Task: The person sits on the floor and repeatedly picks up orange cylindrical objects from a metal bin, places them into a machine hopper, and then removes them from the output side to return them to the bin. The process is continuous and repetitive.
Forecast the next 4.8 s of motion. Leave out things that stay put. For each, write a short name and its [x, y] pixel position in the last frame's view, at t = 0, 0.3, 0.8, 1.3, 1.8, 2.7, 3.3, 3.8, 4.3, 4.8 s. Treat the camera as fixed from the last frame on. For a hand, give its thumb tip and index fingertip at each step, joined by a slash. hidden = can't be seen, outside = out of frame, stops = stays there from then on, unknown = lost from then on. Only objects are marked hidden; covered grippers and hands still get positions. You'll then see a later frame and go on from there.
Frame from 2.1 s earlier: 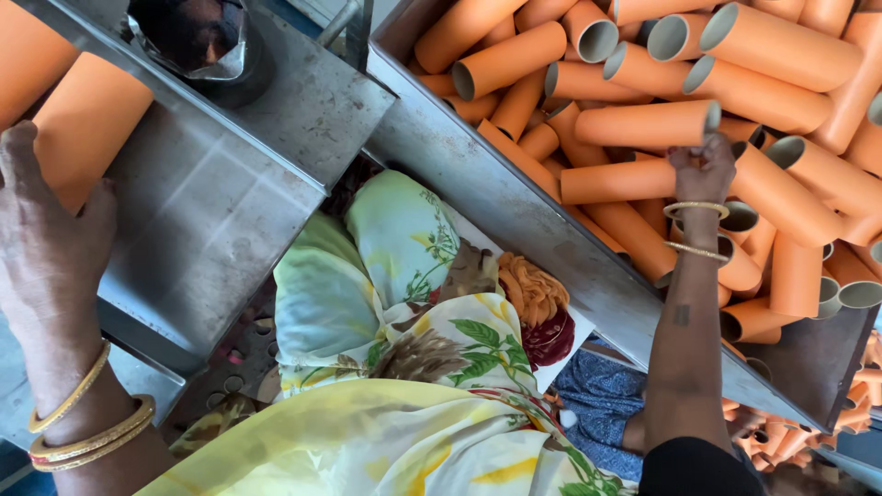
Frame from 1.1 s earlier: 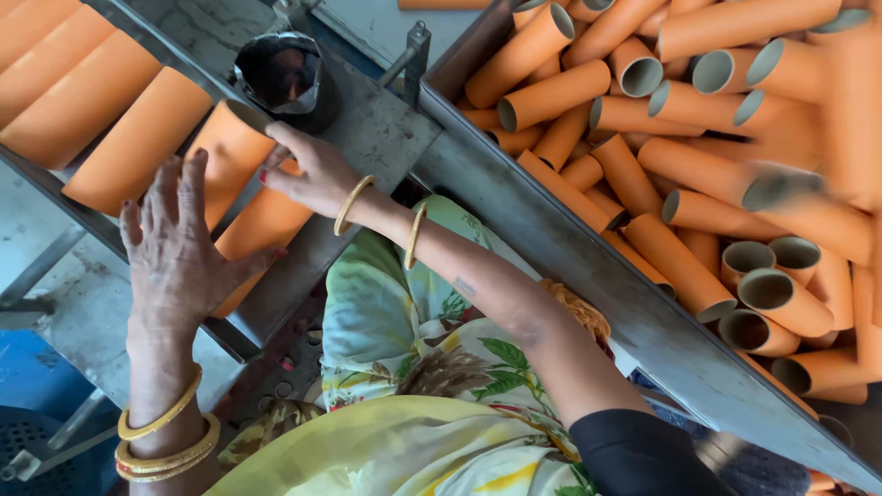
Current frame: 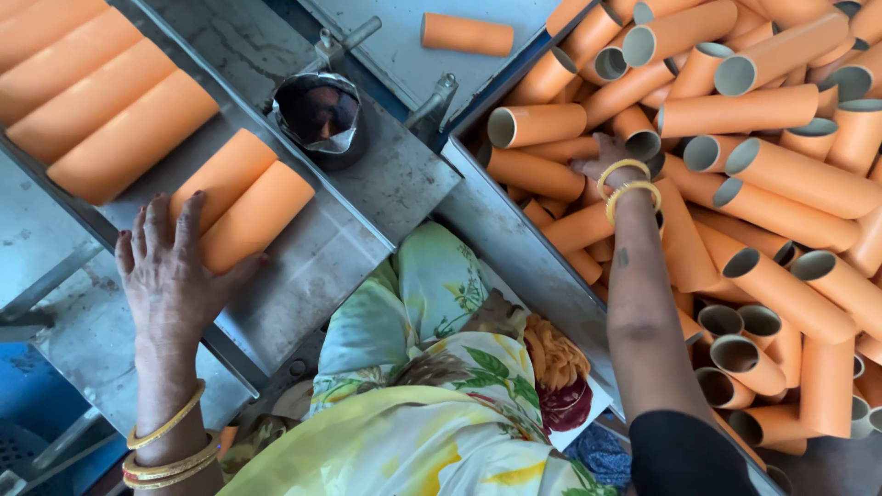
orange cardboard tube: [220, 179] [209, 194] [185, 194] [184, 191] [94, 105] [94, 105] [94, 105] hidden hidden hidden
orange cardboard tube: [258, 216] [245, 231] [214, 236] [218, 232] [115, 149] stops
orange cardboard tube: hidden hidden hidden [624, 158] [470, 295] [210, 177] [160, 162] [77, 130] stops
orange cardboard tube: hidden hidden hidden hidden hidden [590, 266] [621, 277] [461, 321] [209, 194] [202, 185]
left hand: [261, 265]/[196, 195] [266, 268]/[199, 202] [254, 266]/[187, 203] [246, 264]/[181, 204] [403, 338]/[384, 259] [218, 249]/[175, 206] [223, 241]/[180, 201] [404, 341]/[414, 268] [207, 249]/[159, 202] [203, 232]/[155, 194]
right hand: [571, 163]/[599, 132] [570, 157]/[593, 120] [581, 205]/[592, 144] [626, 172]/[622, 151] [561, 283]/[567, 280] [601, 247]/[593, 236] [686, 257]/[686, 258] [544, 274]/[535, 273] [595, 114]/[620, 96] [559, 145]/[577, 127]

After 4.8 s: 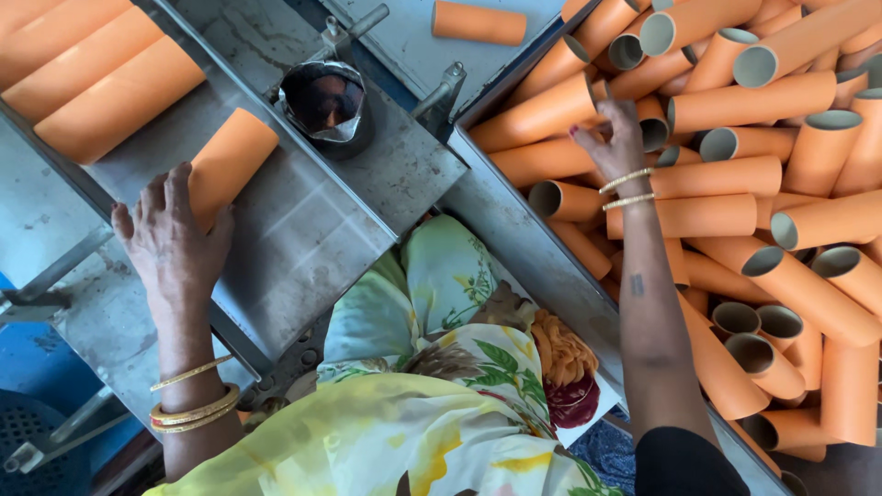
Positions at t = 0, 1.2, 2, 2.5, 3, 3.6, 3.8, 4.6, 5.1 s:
orange cardboard tube: [227, 165] [103, 116] [103, 116] [103, 116] hidden hidden hidden hidden hidden
orange cardboard tube: [537, 114] [568, 126] [240, 211] [237, 204] [210, 161] [97, 137] stops
orange cardboard tube: [540, 161] [526, 194] [152, 210] [172, 173] [61, 124] [61, 124] [61, 124] [61, 124] hidden
orange cardboard tube: hidden hidden hidden hidden [579, 82] [294, 205] [261, 210] [174, 154] [151, 125]
orange cardboard tube: hidden hidden [531, 140] [558, 136] [572, 155] [347, 293] [291, 304] [286, 204] [199, 153]
left hand: [228, 211]/[184, 173] [227, 218]/[180, 180] [269, 260]/[211, 193] [243, 243]/[193, 189] [218, 206]/[165, 165] [250, 252]/[196, 193] [280, 262]/[222, 193] [286, 242]/[242, 188] [195, 190]/[141, 149]
right hand: [574, 130]/[593, 112] [678, 129]/[673, 124] [340, 182]/[313, 147] [554, 78]/[581, 42] [605, 102]/[629, 79] [366, 211]/[367, 180] [298, 226]/[293, 188] [433, 189]/[435, 158] [583, 220]/[586, 189]

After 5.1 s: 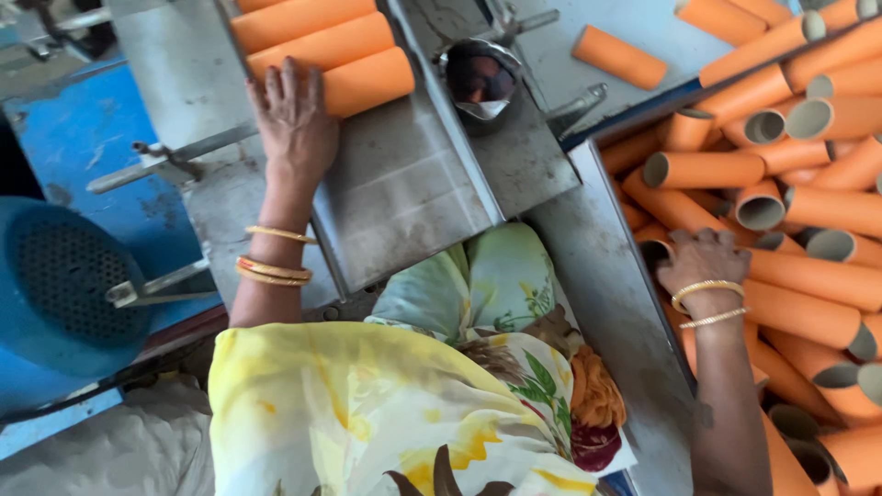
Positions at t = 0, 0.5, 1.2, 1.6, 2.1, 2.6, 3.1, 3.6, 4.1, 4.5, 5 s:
orange cardboard tube: [320, 48] [305, 11] [305, 11] [305, 11] hidden hidden hidden hidden hidden hidden hidden
orange cardboard tube: [358, 84] [320, 49] [348, 27] [348, 27] [348, 27] [348, 27] [348, 27] hidden hidden hidden hidden
orange cardboard tube: hidden hidden [419, 127] [402, 81] [400, 77] [373, 23] stops
orange cardboard tube: hidden hidden [415, 178] [374, 125] [378, 118] [346, 90] [327, 46] stops
orange cardboard tube: hidden hidden [804, 259] [804, 259] [768, 256] [733, 166] [380, 135] [369, 100] [373, 100] [362, 93] [319, 33]
orange cardboard tube: hidden hidden [744, 279] [744, 279] [730, 284] [667, 221] [409, 191] [405, 134] [403, 139] [398, 130] [339, 100]
orange cardboard tube: hidden hidden [699, 168] [699, 168] [699, 168] [699, 168] [699, 168] [699, 168] [698, 173] [729, 174] [709, 107]
orange cardboard tube: hidden hidden hidden hidden hidden hidden hidden hidden [641, 185] [673, 204] [630, 139]
left hand: [337, 116]/[312, 64] [343, 108]/[317, 62] [399, 212]/[384, 130] [360, 164]/[332, 103] [362, 160]/[334, 101] [365, 146]/[334, 97] [416, 224]/[399, 130] [388, 172]/[364, 106] [385, 175]/[360, 108] [381, 164]/[355, 101] [366, 155]/[338, 107]

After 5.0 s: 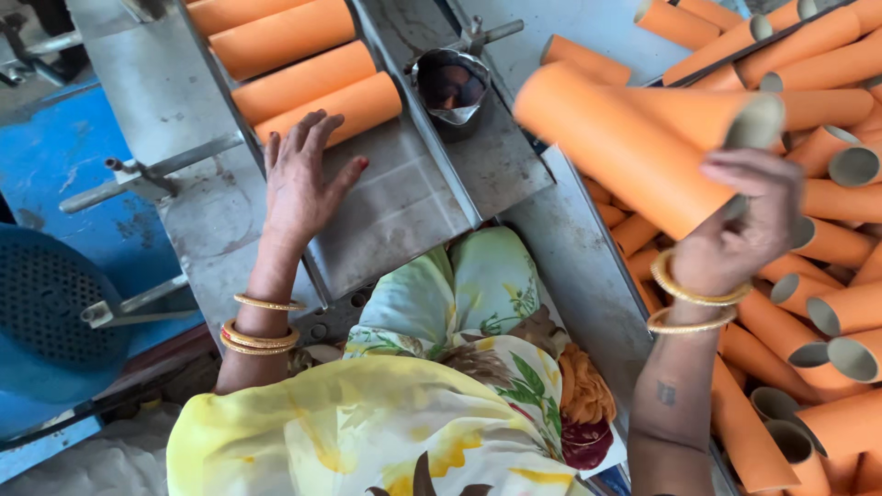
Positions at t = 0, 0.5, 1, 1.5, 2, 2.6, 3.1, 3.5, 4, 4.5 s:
orange cardboard tube: [335, 112] [346, 65] [346, 65] [346, 65] [346, 65] hidden hidden hidden hidden hidden
orange cardboard tube: [696, 117] [380, 154] [358, 119] [345, 114] [333, 84] hidden hidden hidden hidden hidden
orange cardboard tube: [620, 149] [399, 203] [390, 157] [388, 149] [385, 117] [449, 108] hidden hidden hidden hidden
orange cardboard tube: [701, 137] [701, 137] [701, 137] [674, 138] [715, 192] [691, 322] [455, 167] [390, 129] [579, 140] [579, 140]
orange cardboard tube: hidden [754, 430] [754, 430] [754, 430] [754, 430] [754, 430] [748, 414] [777, 413] [568, 281] [373, 121]
left hand: [362, 165]/[335, 118] [366, 220]/[351, 136] [376, 197]/[343, 127] [364, 190]/[341, 135] [368, 179]/[351, 123] [508, 329]/[548, 266] [380, 207]/[372, 162] [330, 179]/[316, 146] [495, 288]/[543, 235] [333, 168]/[323, 121]
right hand: [701, 182]/[706, 172] [456, 161]/[448, 160] [602, 132]/[599, 116] [651, 165]/[700, 108] [694, 216]/[705, 206] [608, 371]/[610, 370] [738, 446]/[790, 413] [782, 439]/[844, 432] [620, 346]/[668, 292] [669, 324]/[736, 299]

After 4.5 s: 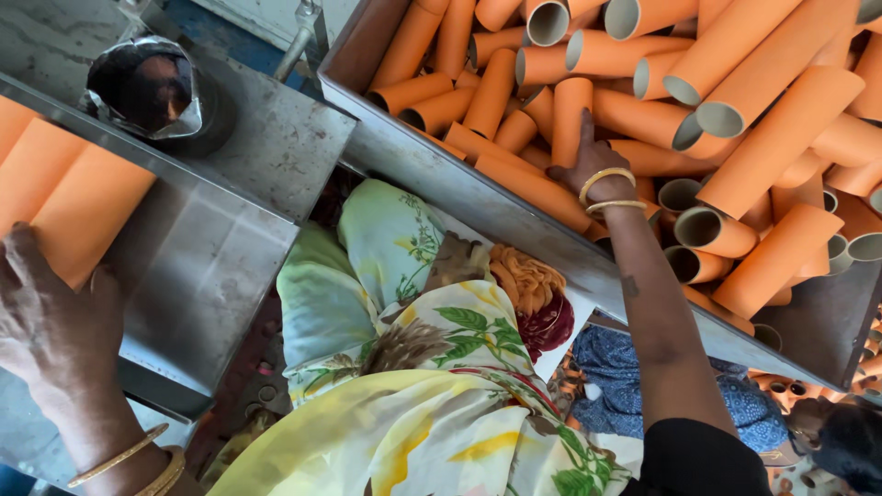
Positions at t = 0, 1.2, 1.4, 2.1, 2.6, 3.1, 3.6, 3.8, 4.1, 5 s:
orange cardboard tube: [90, 214] [22, 199] [22, 199] [22, 199] hidden hidden hidden hidden hidden hidden
orange cardboard tube: [571, 121] [112, 224] [101, 219] [81, 237] [39, 185] [39, 185] [39, 185] [39, 185] [39, 185] hidden
orange cardboard tube: [730, 48] [733, 22] [741, 13] [453, 37] [99, 240] [98, 233] [98, 232] [91, 239] [92, 231] hidden
orange cardboard tube: hidden [773, 48] [788, 46] [458, 133] [177, 258] [175, 253] [163, 261] [159, 264] [164, 252] hidden
left hand: [103, 285]/[35, 253] [124, 284]/[50, 246] [124, 281]/[49, 253] [102, 277]/[36, 254] [219, 301]/[125, 228] [190, 291]/[107, 252] [174, 307]/[94, 270] [174, 305]/[94, 275] [169, 300]/[94, 268] unknown
right hand: [550, 175]/[591, 110] [689, 110]/[685, 95] [708, 76]/[713, 65] [580, 90]/[572, 69] [195, 208]/[186, 192] [633, 148]/[669, 102] [786, 131]/[837, 129] [657, 107]/[734, 66] [524, 121]/[550, 61] [805, 228]/[823, 226]

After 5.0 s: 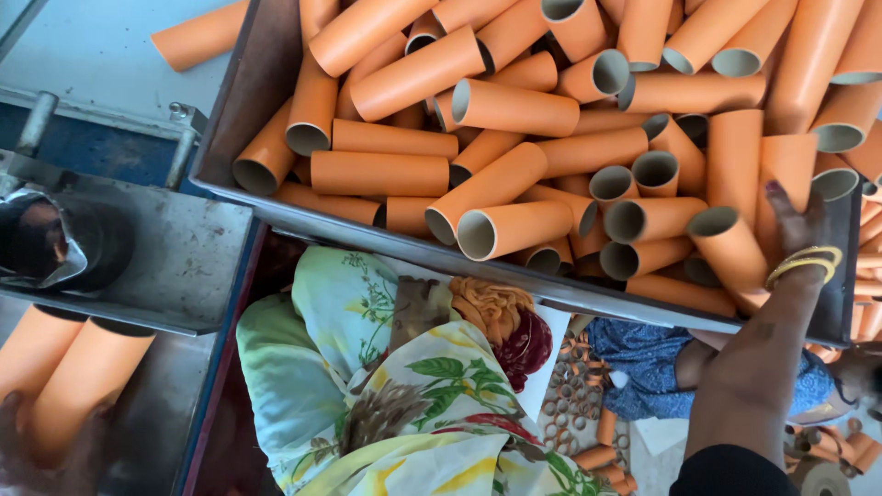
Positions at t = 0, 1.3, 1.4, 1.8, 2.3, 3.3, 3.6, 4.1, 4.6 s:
orange cardboard tube: hidden [66, 363] [63, 364] outside outside outside outside outside hidden
orange cardboard tube: hidden [479, 208] [479, 213] [475, 250] [98, 387] outside stops
orange cardboard tube: hidden [365, 207] [365, 207] [365, 207] [358, 206] [221, 417] outside outside outside
orange cardboard tube: hidden [380, 140] [380, 140] [380, 140] [380, 140] [380, 140] [388, 129] [261, 328] [2, 347]
orange cardboard tube: hidden hidden hidden hidden hidden [332, 269] [332, 269] [332, 269] [469, 174]
right hand: [764, 183]/[784, 175] [429, 129]/[417, 61] [455, 230]/[432, 145] [439, 290]/[454, 195] [369, 217]/[349, 158] [375, 337]/[364, 278] [435, 165]/[431, 103] [364, 329]/[352, 278] [514, 172]/[531, 130]

